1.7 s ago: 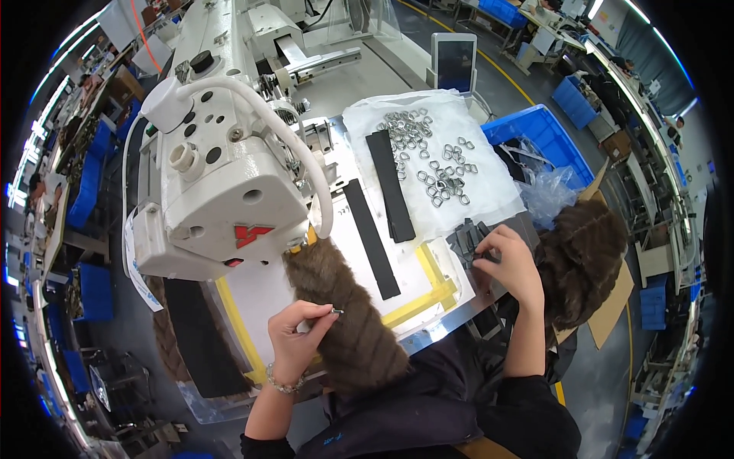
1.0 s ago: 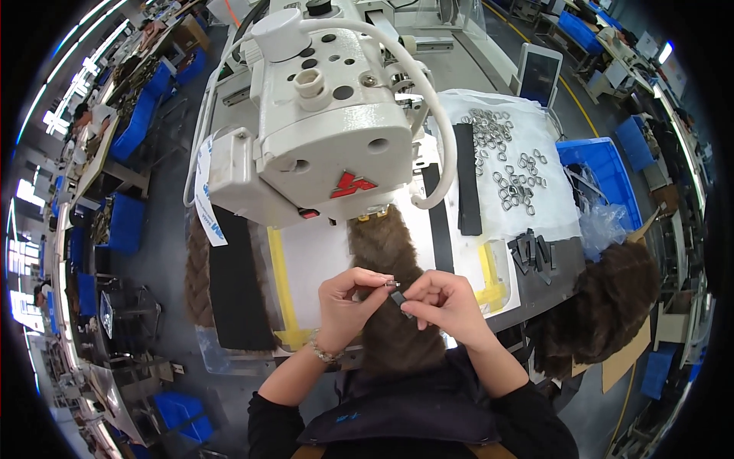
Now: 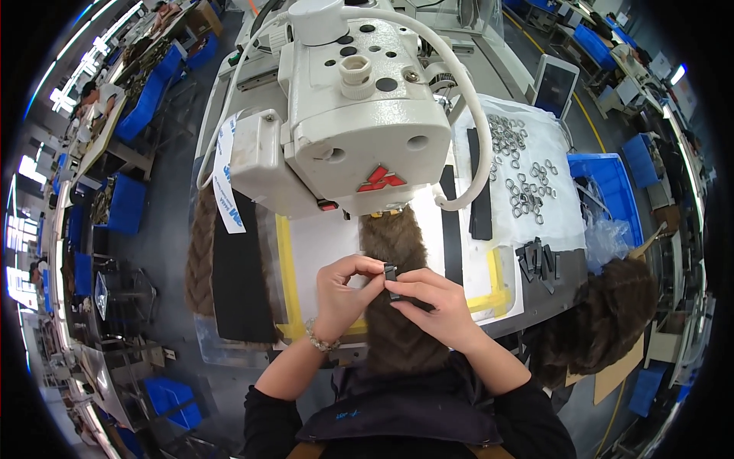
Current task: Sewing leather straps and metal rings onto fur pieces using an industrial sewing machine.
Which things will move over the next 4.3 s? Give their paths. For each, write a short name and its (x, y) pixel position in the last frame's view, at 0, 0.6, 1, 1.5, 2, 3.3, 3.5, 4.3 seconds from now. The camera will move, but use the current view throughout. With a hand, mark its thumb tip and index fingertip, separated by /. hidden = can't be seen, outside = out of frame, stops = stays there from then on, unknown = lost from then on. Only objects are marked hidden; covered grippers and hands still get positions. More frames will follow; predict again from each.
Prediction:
metal ring: (389, 267) (390, 278) (393, 230) (388, 225) stops
short black leather strap: (391, 274) (390, 269) (392, 224) (389, 218) hidden hidden hidden hidden
left hand: (380, 275)/(379, 269) (384, 281)/(381, 277) (384, 269)/(381, 265) (384, 259)/(376, 221) (395, 252)/(384, 215) (380, 240)/(378, 212) (381, 241)/(378, 214) (381, 242)/(380, 208)
right hand: (395, 302)/(388, 283) (405, 296)/(396, 286) (401, 252)/(400, 244) (393, 231)/(390, 225) (398, 226)/(397, 217) (395, 226)/(391, 219) (394, 221)/(393, 212) (390, 219)/(394, 209)

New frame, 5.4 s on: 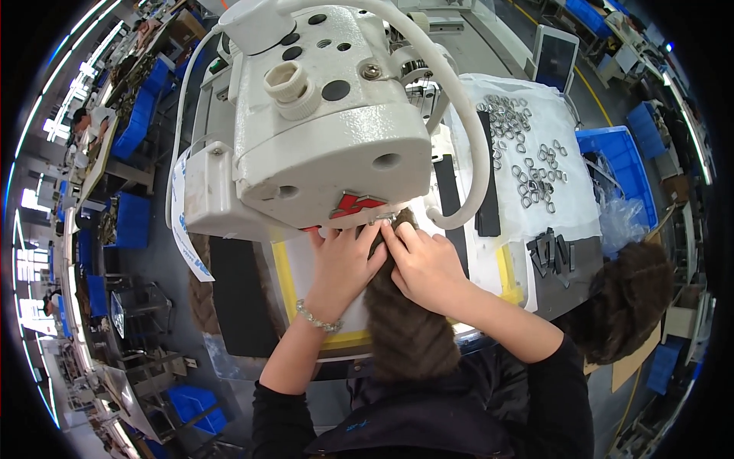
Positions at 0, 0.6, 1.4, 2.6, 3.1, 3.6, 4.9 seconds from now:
brown fur piece: (401, 303) (401, 306) (402, 307) (398, 308) (399, 295) (392, 339) (404, 344)
metal ring: hidden hidden hidden hidden (384, 224) (410, 309) (406, 321)
short black leather strap: hidden hidden hidden hidden (383, 216) (412, 299) (405, 306)
left hand: (382, 246)/(378, 221) (378, 245)/(377, 221) (376, 248)/(376, 222) (367, 254)/(367, 222) (360, 284)/(351, 239) (408, 321)/(404, 293) (386, 319)/(359, 290)
right hand: (399, 265)/(386, 222) (396, 263)/(388, 221) (398, 262)/(389, 220) (392, 258)/(386, 221) (412, 297)/(406, 242) (413, 325)/(404, 286) (410, 315)/(411, 307)

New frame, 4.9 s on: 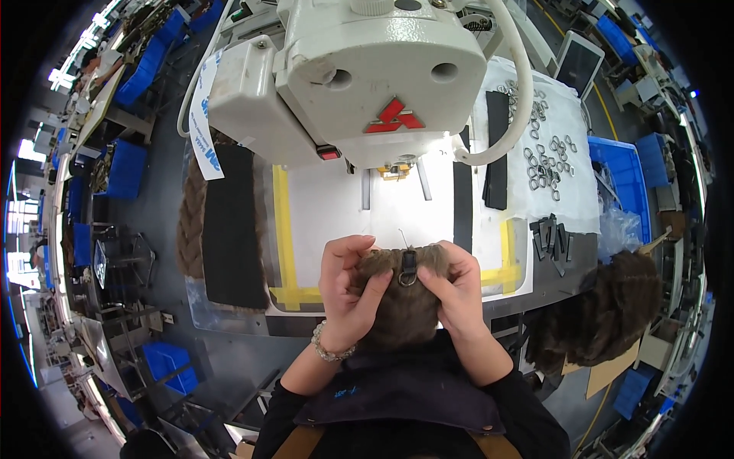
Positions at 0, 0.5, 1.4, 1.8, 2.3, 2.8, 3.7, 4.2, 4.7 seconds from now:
brown fur piece: (401, 304) (402, 315) (395, 292) (251, 245) (237, 217) stops
metal ring: (407, 278) (409, 268) (412, 254) (241, 171) hidden hidden hidden (223, 162) (223, 162)
short black leather strap: (408, 262) (411, 254) (416, 242) hidden hidden hidden hidden hidden hidden
left hand: (386, 274)/(363, 238) (389, 281)/(386, 282) (387, 279)/(380, 241) (235, 215)/(221, 185) (363, 207)/(347, 158) (381, 197)/(364, 157) (380, 222)/(371, 169) (374, 219)/(364, 166) (377, 203)/(365, 161)
right hand: (412, 272)/(414, 264) (416, 288)/(420, 284) (405, 260)/(421, 240) (412, 271)/(414, 258) (450, 277)/(455, 264) (464, 217)/(467, 195) (420, 187)/(414, 158) stops

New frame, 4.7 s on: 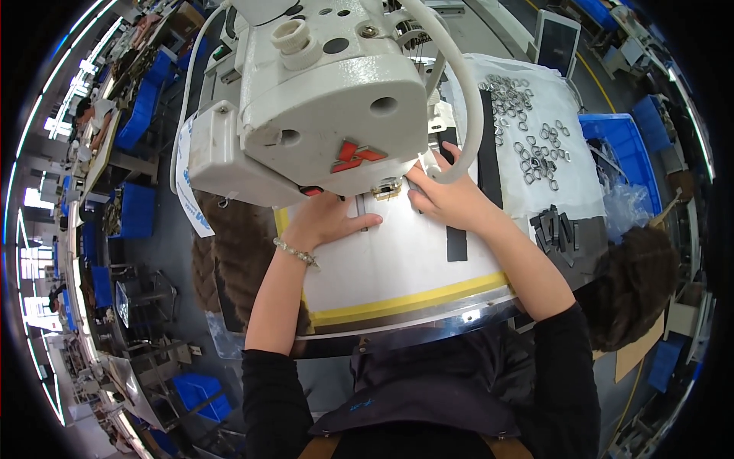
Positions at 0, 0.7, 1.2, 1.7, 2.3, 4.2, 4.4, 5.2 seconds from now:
left hand: (376, 221)/(359, 181) (369, 249)/(367, 197) (374, 248)/(376, 194) (374, 248)/(382, 196) (374, 247)/(380, 196) (336, 276)/(334, 236) (256, 260)/(247, 232) (188, 268)/(180, 266)
right hand: (414, 195)/(403, 171) (422, 195)/(407, 182) (423, 202)/(404, 188) (424, 208)/(398, 192) (424, 207)/(398, 192) (500, 178)/(491, 161) (491, 177)/(480, 161) (386, 302)/(362, 301)

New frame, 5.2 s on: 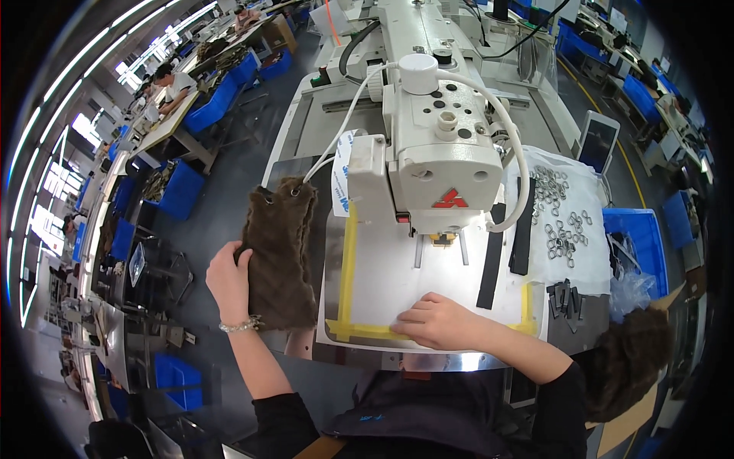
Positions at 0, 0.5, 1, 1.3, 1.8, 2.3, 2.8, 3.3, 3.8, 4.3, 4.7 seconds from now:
brown fur piece with black backing: hidden hidden (356, 280) (385, 305) (430, 320) (429, 322) (436, 325) (442, 325) stops
brown fur piece with ring: (259, 247) (241, 238) (321, 272) (332, 278) (342, 277) (290, 252) (295, 256) stops
left hand: (249, 250)/(240, 246) (275, 244)/(277, 238) (384, 320)/(385, 320) (411, 335)/(400, 315) (364, 306)/(354, 258) (263, 266)/(258, 230) (359, 305)/(366, 261) (421, 323)/(439, 314) (432, 299)/(454, 273) (434, 308)/(449, 292) (427, 313)/(440, 302)
right hand: (416, 331)/(397, 324) (394, 349)/(366, 327) (396, 314)/(376, 269) (417, 309)/(389, 290) (458, 333)/(431, 321) (454, 329)/(431, 312) (462, 349)/(438, 315) (465, 324)/(450, 295) (452, 313)/(440, 294) (457, 317)/(449, 305) (451, 310)/(441, 285)

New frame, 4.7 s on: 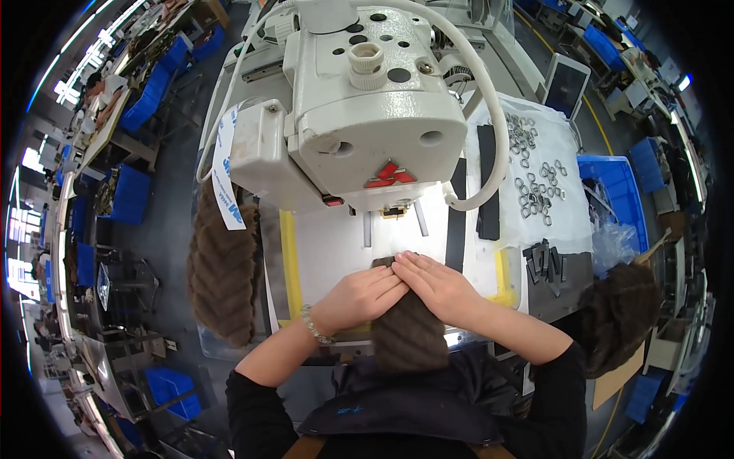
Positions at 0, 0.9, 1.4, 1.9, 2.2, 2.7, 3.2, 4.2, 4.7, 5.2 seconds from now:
brown fur piece with black backing: (407, 314) (404, 314) (408, 314) (407, 297) (405, 295) stops
left hand: (389, 295)/(402, 282) (386, 292)/(396, 271) (386, 290)/(392, 274) (383, 245)/(390, 234) (378, 239)/(385, 227) (374, 238)/(378, 230) (375, 237)/(379, 231) (369, 237)/(370, 235) (368, 237)/(371, 232) (369, 243)/(371, 239)
right hand: (416, 289)/(400, 263) (418, 294)/(407, 274) (418, 291)/(410, 279) (413, 246)/(410, 238) (411, 237)/(409, 231) (412, 235)/(411, 229) (417, 238)/(410, 227) (415, 236)/(421, 238) (418, 234)/(418, 231) (425, 235)/(418, 224)

